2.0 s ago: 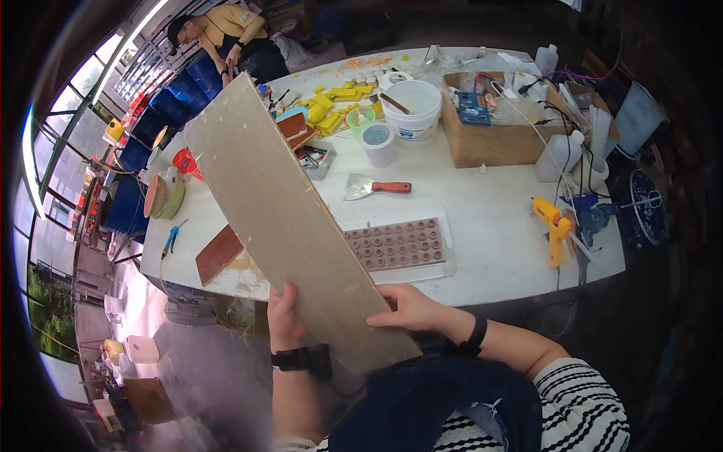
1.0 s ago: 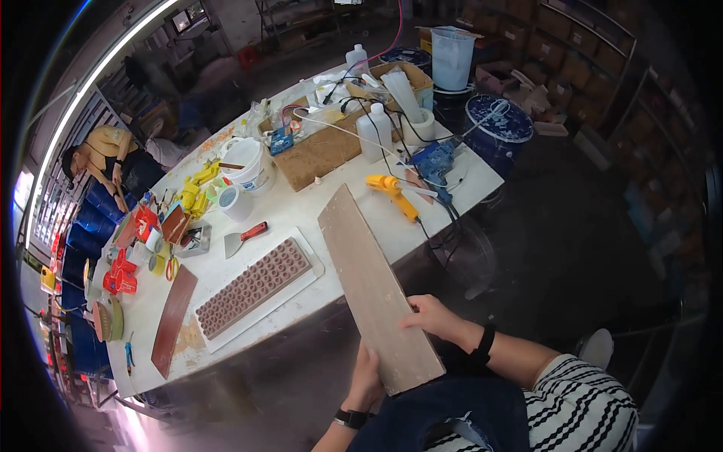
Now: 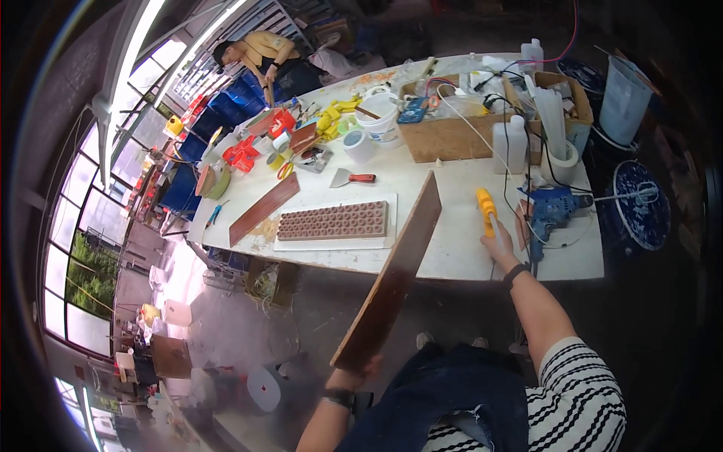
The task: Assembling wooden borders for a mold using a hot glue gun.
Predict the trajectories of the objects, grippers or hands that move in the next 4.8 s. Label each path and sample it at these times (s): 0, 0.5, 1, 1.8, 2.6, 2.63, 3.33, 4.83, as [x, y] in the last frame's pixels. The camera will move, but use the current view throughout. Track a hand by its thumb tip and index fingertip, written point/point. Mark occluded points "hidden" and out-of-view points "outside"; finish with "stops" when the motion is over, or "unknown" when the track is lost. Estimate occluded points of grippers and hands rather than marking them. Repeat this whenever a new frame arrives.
long wooden board with one beige and one brown face: [394, 277] [390, 262] [402, 256] [401, 256] [405, 256] [405, 256] [408, 254] [401, 258]
yellow hot glue gun: [487, 209] [445, 268] [389, 326] [395, 319] [398, 322] [398, 323] [398, 326] [386, 328]
left hand: [366, 342]/[379, 337] [357, 317]/[363, 320] [364, 307]/[375, 310] [366, 303]/[377, 308] [369, 307]/[380, 309] stops
right hand: [483, 238]/[492, 222] [458, 314]/[450, 284] [425, 357]/[419, 337] [426, 351]/[416, 329] [432, 354]/[415, 332] [432, 355]/[414, 332] [434, 352]/[416, 332] [426, 357]/[409, 337]

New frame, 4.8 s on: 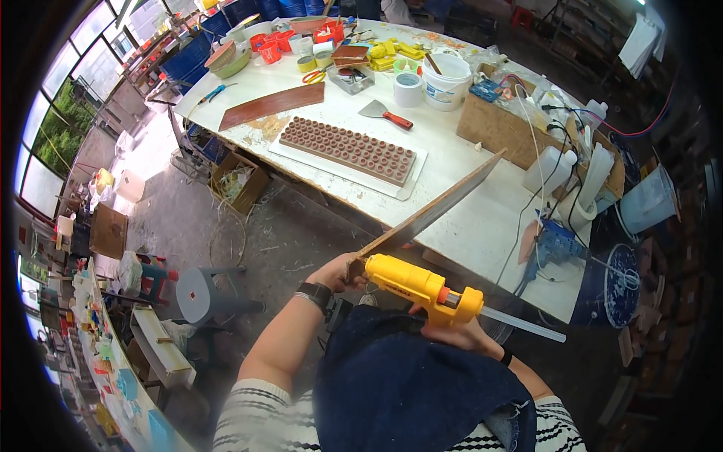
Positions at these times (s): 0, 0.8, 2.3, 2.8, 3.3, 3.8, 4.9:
long wooden board with one beige and one brown face: [424, 218] [420, 221] [419, 220] [417, 222] [405, 235] [393, 245] [393, 246]
yellow hot glue gun: [423, 289] [444, 273] [459, 261] [470, 251] [455, 265] [433, 281] [461, 262]
left hand: [368, 254]/[376, 258] [369, 257]/[373, 259] [366, 258]/[375, 260] [364, 258]/[371, 260] [341, 277]/[344, 280] [326, 288]/[337, 290] [324, 289]/[329, 292]
right hand: [424, 332]/[417, 305] [436, 321]/[436, 299] [446, 307]/[447, 283] [452, 297]/[455, 283] [451, 312]/[446, 274] [434, 325]/[428, 287] [447, 305]/[450, 292]

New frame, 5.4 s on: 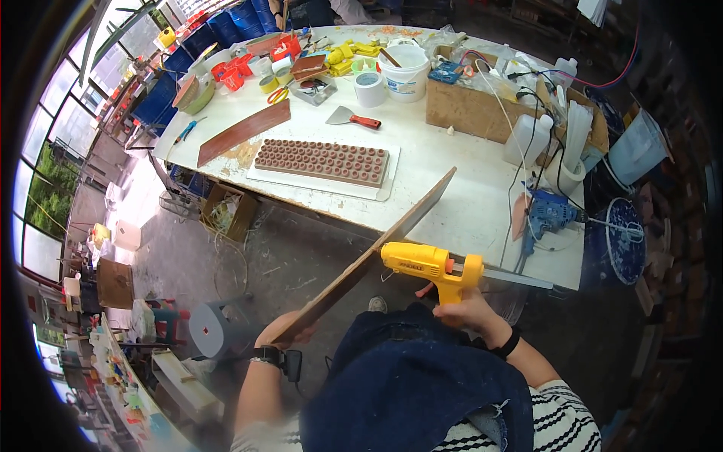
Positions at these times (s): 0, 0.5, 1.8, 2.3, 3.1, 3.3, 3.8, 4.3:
yellow hot glue gun: [433, 266] [440, 259] [438, 260] [454, 246] [466, 230] [456, 240] [457, 237] [467, 227]
left hand: [307, 314]/[312, 319] [305, 315]/[310, 320] [306, 314]/[319, 317] [304, 310]/[319, 317] [303, 313]/[313, 320] [296, 317]/[304, 324] [290, 319]/[301, 327] [289, 317]/[300, 327]
right hand: [437, 312]/[429, 273] [438, 305]/[434, 272] [438, 307]/[432, 271] [447, 290]/[447, 273] [456, 273]/[455, 253] [454, 285]/[448, 258] [454, 282]/[450, 260] [457, 269]/[457, 257]

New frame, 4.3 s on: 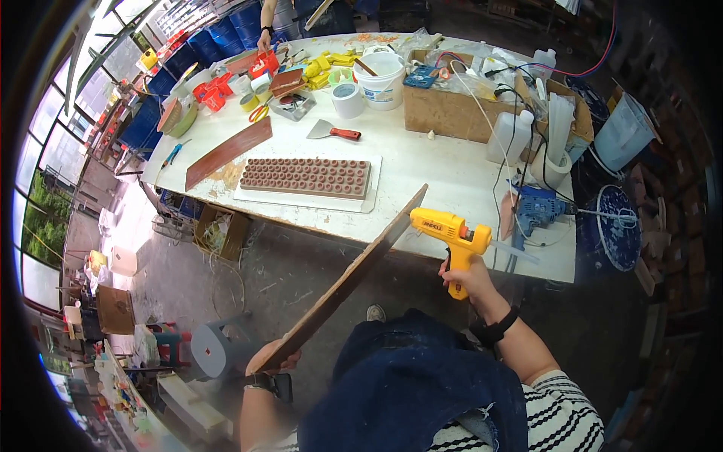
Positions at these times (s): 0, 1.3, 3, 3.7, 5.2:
yellow hot glue gun: [452, 233] [459, 219] [457, 220] [453, 226] [432, 255]
left hand: [285, 334]/[297, 343] [284, 334]/[300, 343] [284, 335]/[304, 341] [288, 335]/[306, 340] [292, 333]/[313, 339]
right hand: [445, 275]/[445, 264] [449, 259]/[450, 248] [445, 258]/[447, 249] [440, 267]/[441, 253] [426, 299]/[427, 288]

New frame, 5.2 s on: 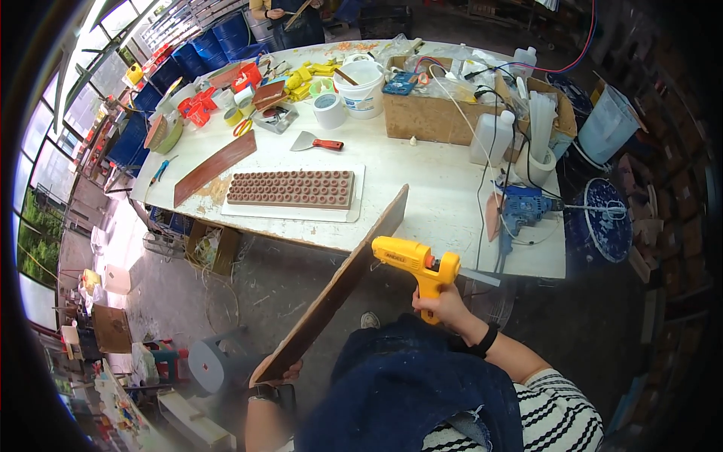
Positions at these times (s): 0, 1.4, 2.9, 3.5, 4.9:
long wooden board with one beige and one brown face: [341, 287] [339, 284] [286, 133] [251, 101] [283, 158]
yellow hot glue gun: [417, 261] [473, 208] stops
left hand: [285, 344]/[306, 349] [296, 345]/[317, 349] [223, 155]/[214, 126] [181, 121]/[185, 121] [223, 148]/[238, 154]
right hand: [415, 304]/[416, 293] [380, 295]/[376, 298] [320, 132]/[323, 127] [379, 83]/[400, 83] [386, 141]/[396, 143]

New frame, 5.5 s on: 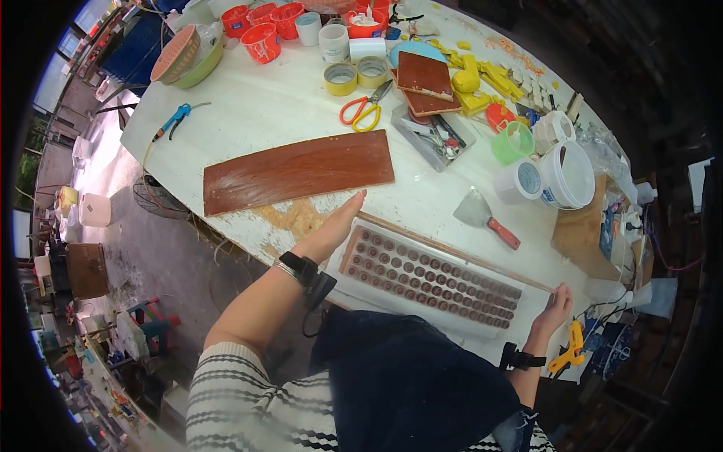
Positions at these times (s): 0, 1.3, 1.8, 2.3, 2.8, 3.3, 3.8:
right hand: [565, 288]/[564, 285] [559, 290]/[560, 288] [551, 294]/[554, 291] stops

